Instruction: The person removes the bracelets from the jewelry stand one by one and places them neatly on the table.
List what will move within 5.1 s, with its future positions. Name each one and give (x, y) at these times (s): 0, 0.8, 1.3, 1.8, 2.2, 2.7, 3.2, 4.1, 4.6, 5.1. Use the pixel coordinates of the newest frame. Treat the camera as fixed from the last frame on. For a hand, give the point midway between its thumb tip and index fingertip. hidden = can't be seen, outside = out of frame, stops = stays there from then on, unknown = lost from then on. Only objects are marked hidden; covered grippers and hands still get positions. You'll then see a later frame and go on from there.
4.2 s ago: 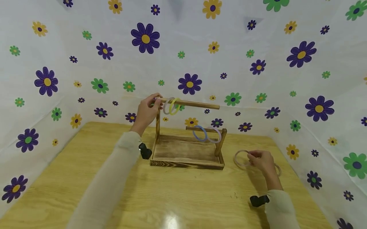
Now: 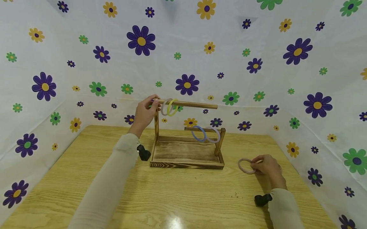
right hand: (251, 163) (252, 163) (250, 155) (237, 146) (224, 139) (215, 136) (209, 137) (203, 134) (198, 130) (198, 129)

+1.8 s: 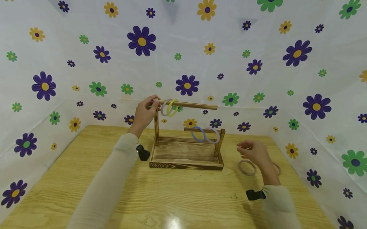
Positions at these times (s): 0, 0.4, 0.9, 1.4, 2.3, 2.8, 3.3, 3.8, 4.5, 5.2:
right hand: (236, 147) (224, 140) (215, 137) (208, 137) (203, 134) (198, 130) (198, 130) (200, 123) (183, 116) (172, 113)

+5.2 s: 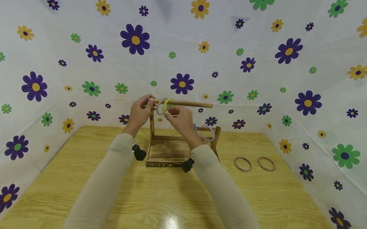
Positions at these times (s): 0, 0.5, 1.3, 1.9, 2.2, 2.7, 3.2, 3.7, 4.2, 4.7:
yellow bangle: (167, 106) (167, 107) (166, 106) (169, 106) (171, 107) (175, 107) (180, 108) (184, 108) (188, 108) (191, 109)
right hand: (168, 112) (165, 111) (165, 112) (170, 110) (172, 110) (177, 109) (182, 109) (187, 109) (191, 109) (194, 109)

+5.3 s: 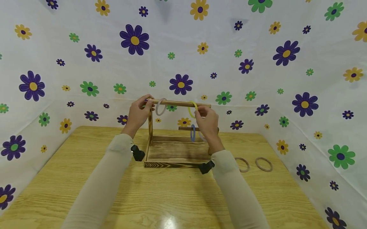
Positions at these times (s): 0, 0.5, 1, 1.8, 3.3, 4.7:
yellow bangle: (193, 109) (196, 109) (200, 110) (204, 110) (217, 113) (226, 136)
right hand: (196, 110) (199, 110) (203, 110) (207, 111) (220, 113) (233, 130)

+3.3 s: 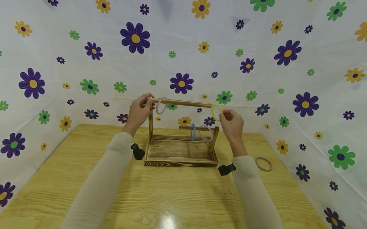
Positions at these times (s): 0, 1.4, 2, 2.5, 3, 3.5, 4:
yellow bangle: (217, 113) (227, 136) (220, 149) (216, 156) (211, 162) (206, 168) (204, 171)
right hand: (221, 113) (233, 130) (225, 141) (220, 147) (213, 153) (208, 157) (205, 161)

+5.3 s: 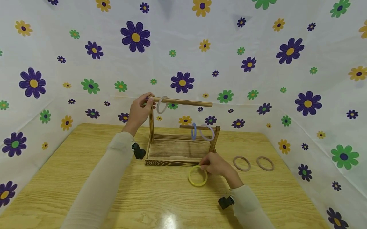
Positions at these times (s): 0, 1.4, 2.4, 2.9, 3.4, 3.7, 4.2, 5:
yellow bangle: (198, 176) (194, 180) stops
right hand: (201, 165) (198, 170) (197, 172) (197, 173) (195, 159) (190, 143) (180, 123) (165, 112)

